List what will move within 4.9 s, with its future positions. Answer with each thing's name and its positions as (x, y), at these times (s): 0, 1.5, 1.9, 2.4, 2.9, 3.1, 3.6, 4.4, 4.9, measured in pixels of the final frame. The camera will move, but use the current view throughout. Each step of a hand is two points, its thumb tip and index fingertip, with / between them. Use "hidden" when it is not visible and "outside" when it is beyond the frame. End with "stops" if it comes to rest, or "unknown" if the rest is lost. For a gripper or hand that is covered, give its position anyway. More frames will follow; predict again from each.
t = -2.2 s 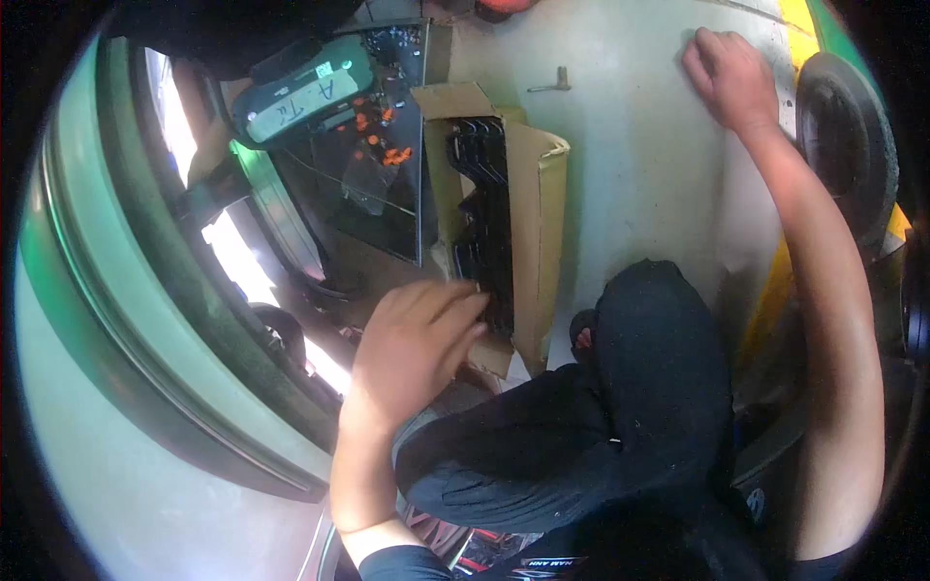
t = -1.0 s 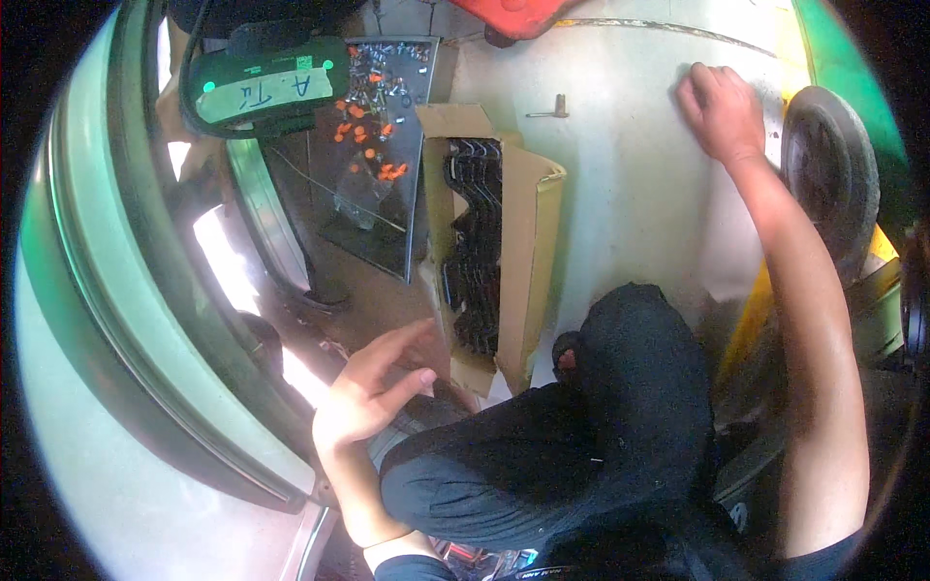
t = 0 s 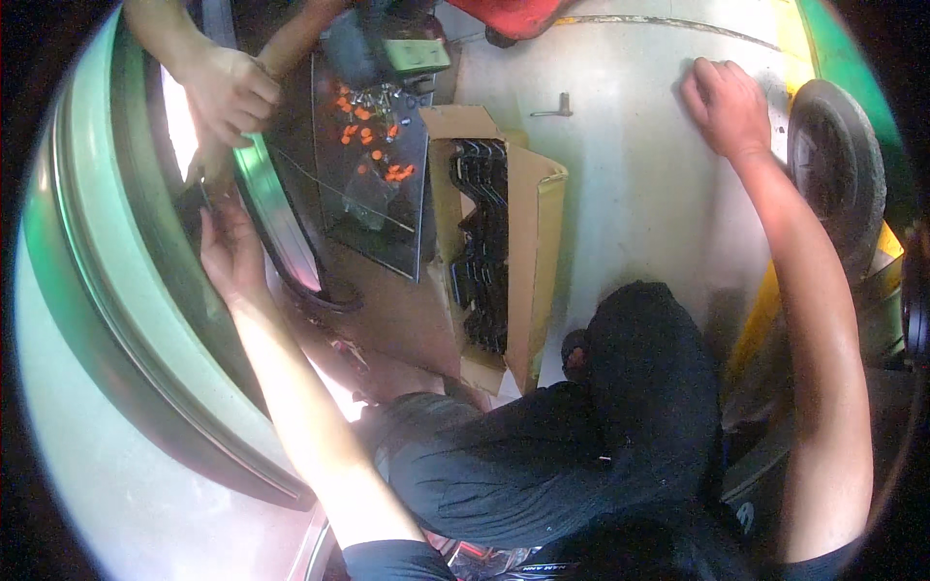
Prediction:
left hand: (199, 212)/(210, 187) (194, 220)/(198, 195) (196, 218)/(202, 195) (196, 216)/(202, 201) (194, 219)/(199, 196) (197, 219)/(202, 196) (198, 220)/(203, 207) (204, 211)/(209, 199) (198, 220)/(203, 208)

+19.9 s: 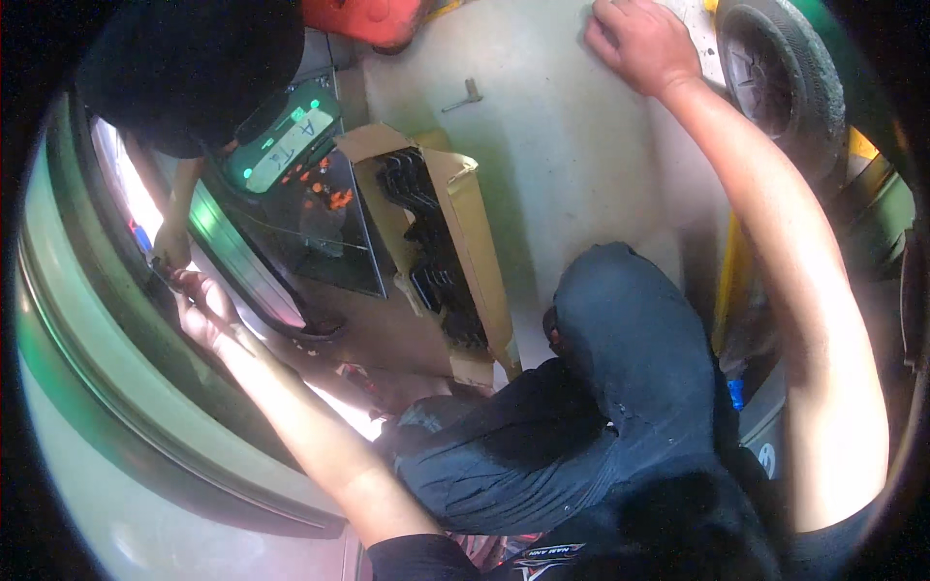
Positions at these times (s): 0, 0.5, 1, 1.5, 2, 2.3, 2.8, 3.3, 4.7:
black metal bracket: (163, 282) (161, 279) (168, 270) (174, 266) (159, 294) (174, 272) (175, 275) (175, 274) (212, 251)
left hand: (172, 288)/(170, 270) (170, 287)/(169, 270) (175, 285)/(174, 269) (181, 278)/(182, 259) (167, 302)/(161, 289) (175, 288)/(169, 276) (180, 290)/(173, 276) (180, 288)/(173, 277) (263, 237)/(269, 222)
right hand: (599, 24)/(613, 26) (583, 24)/(598, 25) (575, 28)/(587, 29) (587, 28)/(599, 30) (569, 26)/(581, 27) (581, 27)/(595, 28) (582, 29)/(595, 28) (583, 29)/(597, 29) (591, 33)/(600, 32)

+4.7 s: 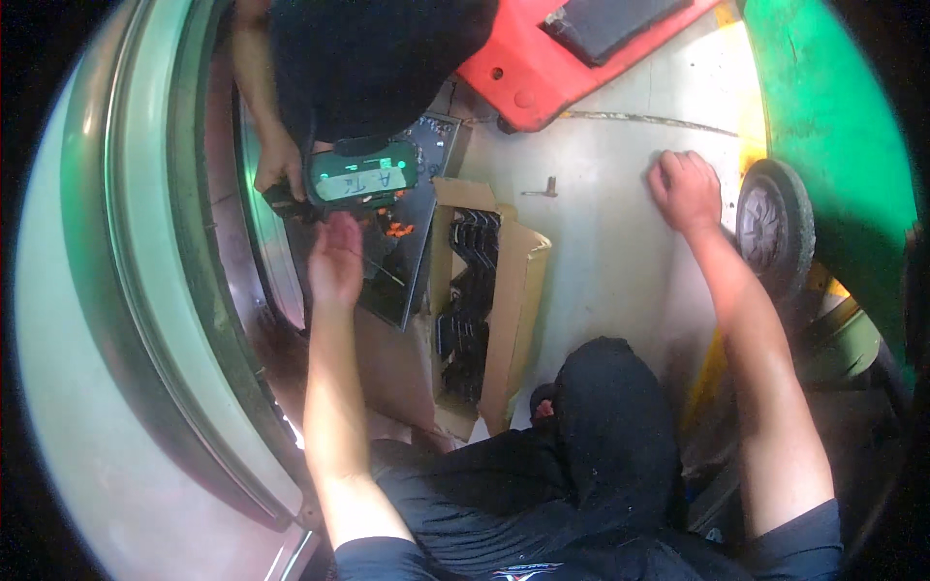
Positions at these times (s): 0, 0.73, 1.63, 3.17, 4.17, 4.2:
left hand: (323, 225)/(335, 215) (385, 416)/(364, 394) (427, 366)/(416, 357) (400, 357)/(397, 358) (373, 464)/(383, 450) (375, 463)/(384, 450)
right hand: (663, 170)/(670, 171) (672, 162)/(682, 166) (692, 154)/(706, 160) (688, 144)/(699, 142) (664, 151)/(672, 145) (662, 148)/(670, 142)

